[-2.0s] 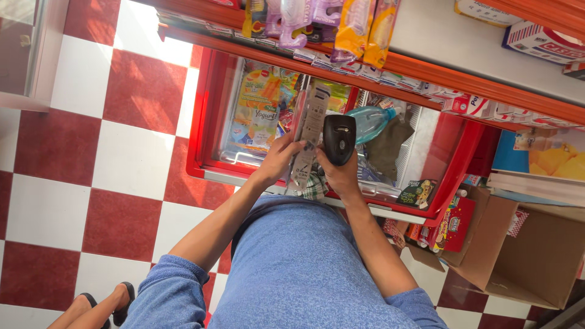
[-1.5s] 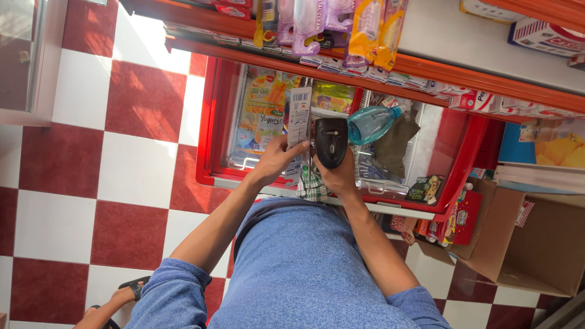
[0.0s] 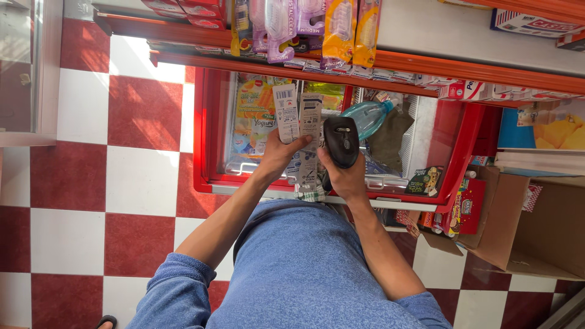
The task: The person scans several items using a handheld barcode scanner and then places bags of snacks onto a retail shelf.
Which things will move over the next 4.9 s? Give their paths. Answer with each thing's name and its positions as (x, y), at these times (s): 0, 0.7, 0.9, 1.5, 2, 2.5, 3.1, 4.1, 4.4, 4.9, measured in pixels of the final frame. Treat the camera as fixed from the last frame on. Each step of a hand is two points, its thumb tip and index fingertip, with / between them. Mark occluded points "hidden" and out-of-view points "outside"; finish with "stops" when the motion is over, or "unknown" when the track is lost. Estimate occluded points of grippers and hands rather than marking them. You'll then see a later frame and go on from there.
black handheld barcode scanner: (341, 142) (311, 134) (302, 133) (313, 133) (340, 133) (334, 142) (302, 147) (289, 122) (282, 108) (269, 101)
toothbrush blister packs: (298, 124) (283, 120) (286, 117) (285, 120) (302, 120) (290, 121) (265, 131) (244, 31) (232, 22) (241, 11)
left hand: (308, 140)/(308, 130) (299, 139)/(301, 136) (299, 136)/(300, 136) (300, 139)/(300, 139) (306, 136)/(309, 127) (303, 142)/(306, 140) (285, 142)/(285, 148) (250, 97)/(244, 55) (247, 96)/(244, 97) (236, 48)/(241, 61)
right hand: (321, 151)/(323, 153) (296, 146)/(297, 144) (288, 148)/(291, 145) (292, 146)/(295, 145) (314, 143)/(323, 130) (311, 150)/(312, 141) (282, 164)/(291, 145) (267, 123)/(286, 108) (267, 106)/(279, 96) (251, 102)/(269, 73)

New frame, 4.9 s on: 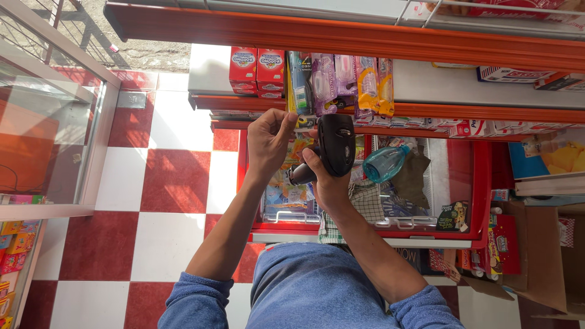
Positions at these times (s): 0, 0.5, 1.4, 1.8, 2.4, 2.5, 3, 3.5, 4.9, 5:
black handheld barcode scanner: (334, 146) (333, 150) (413, 212) (424, 211) (438, 174) (442, 169) (434, 154) stops
green and white checked cloth: (356, 205) (356, 205) (385, 210) (413, 195) (420, 172) (415, 169) (386, 235) stops
red and white Baliko bag: hidden hidden hidden hidden hidden hidden hidden (437, 233) (409, 249) (432, 252)
left hand: (295, 116)/(296, 125) (295, 117)/(294, 122) (353, 218)/(363, 206) (378, 189)/(385, 173) (385, 175)/(398, 171) (389, 180)/(397, 170) (431, 224)/(432, 223) (421, 263)/(433, 253) (395, 271)/(398, 262) (401, 270)/(404, 255)
right hand: (307, 154)/(318, 131) (304, 166)/(310, 148) (374, 216)/(377, 214) (378, 216)/(383, 212) (395, 184)/(409, 182) (397, 180)/(416, 174) (408, 217)/(409, 212) (437, 261)/(438, 261) (411, 262)/(415, 264) (434, 265)/(440, 270)

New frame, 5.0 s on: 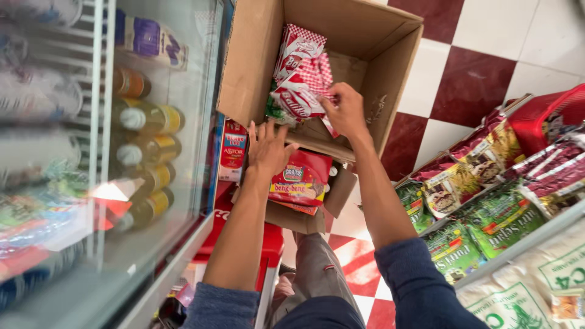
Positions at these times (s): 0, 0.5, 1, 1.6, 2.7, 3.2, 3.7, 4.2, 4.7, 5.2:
black handheld barcode scanner: (21, 119) (21, 119) (21, 119) (21, 119) (21, 119) (21, 119) (21, 119) (21, 119) (21, 119) (115, 30)
green and white checked cloth: (138, 314) (138, 314) (138, 314) (138, 314) (138, 314) (34, 129) (6, 200) (44, 195) (115, 116) (159, 75)
red and white Baliko bag: (303, 90) (306, 159) (192, 183) (62, 200) outside (17, 200) outside (39, 180) (89, 198) (102, 186)
red and white Baliko bag: hidden hidden hidden (136, 197) (121, 189) stops
red and white Baliko bag: hidden hidden hidden (50, 202) (7, 171) stops
left hand: (296, 144)/(287, 122) (266, 157)/(264, 125) (169, 194)/(168, 165) (85, 221)/(66, 205) outside (6, 233)/outside outside (35, 194)/(42, 166) (55, 187)/(77, 160) (65, 199)/(83, 174)
right hand: (319, 99)/(329, 96) (341, 156)/(351, 146) (173, 159)/(175, 148) (82, 195)/(94, 185) (48, 176)/(39, 164) (96, 129)/(94, 124) (41, 247)/outside (35, 249)/(0, 227) (81, 169)/(71, 139) (151, 67)/(149, 19)

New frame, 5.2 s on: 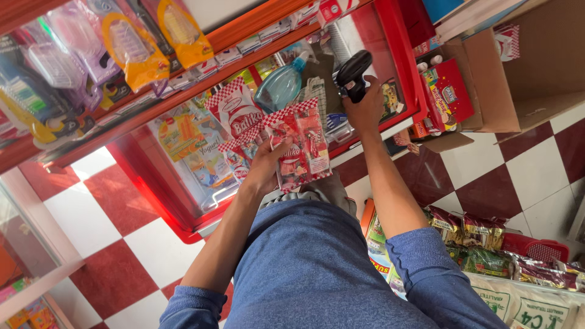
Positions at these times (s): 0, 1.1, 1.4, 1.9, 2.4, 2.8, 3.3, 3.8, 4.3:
black handheld barcode scanner: (354, 74) (297, 119) (272, 129) (334, 85) (318, 84) stops
red and white Baliko bag: (297, 144) (243, 142) (190, 150) (276, 146) (224, 162) outside hidden hidden outside
left hand: (286, 138)/(294, 132) (243, 153)/(236, 142) (186, 155)/(183, 147) (270, 156)/(270, 144) (215, 181)/(224, 173) (54, 245)/outside unknown
right hand: (347, 100)/(368, 78) (293, 137)/(298, 129) (266, 158)/(271, 138) (327, 102)/(341, 90) (299, 150)/(276, 118) (82, 190)/(81, 158) unknown

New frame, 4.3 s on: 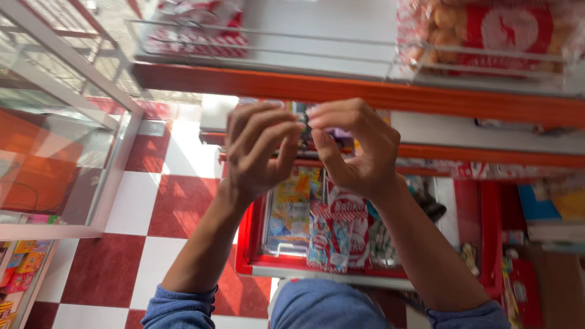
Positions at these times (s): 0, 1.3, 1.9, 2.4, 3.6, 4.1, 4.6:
green and white checked cloth: (382, 239) (406, 210) (381, 212) (374, 216) (343, 200) stops
red and white Baliko bag: (329, 238) (342, 226) (390, 210) (363, 195) (351, 152) outside outside
left hand: (301, 126)/(300, 123) (345, 225)/(342, 211) (359, 204)/(360, 194) (350, 203)/(354, 200) (332, 221)/(344, 221) (281, 77)/(287, 63) outside
right hand: (319, 128)/(318, 123) (396, 221)/(414, 206) (365, 237)/(377, 217) (363, 235)/(374, 216) (368, 190)/(374, 153) (330, 48)/(347, 21) outside

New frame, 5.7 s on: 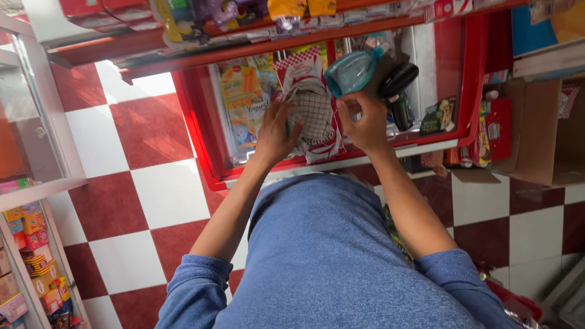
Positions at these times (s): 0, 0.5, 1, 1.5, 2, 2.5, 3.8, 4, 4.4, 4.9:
green and white checked cloth: (308, 111) (307, 118) (295, 122) (318, 114) (299, 132) (228, 168) stops
red and white Baliko bag: (320, 137) (322, 141) (350, 118) (337, 103) (349, 103) (229, 59) hidden hidden hidden hidden
left hand: (301, 123)/(296, 107) (291, 125)/(282, 95) (268, 123)/(270, 120) (322, 139)/(324, 131) (313, 129)/(317, 119) (219, 116)/(186, 85) unknown
right hand: (337, 102)/(342, 102) (328, 124)/(337, 110) (346, 125)/(354, 112) (331, 118)/(334, 113) (377, 96)/(371, 81) (283, 135)/(274, 94) unknown

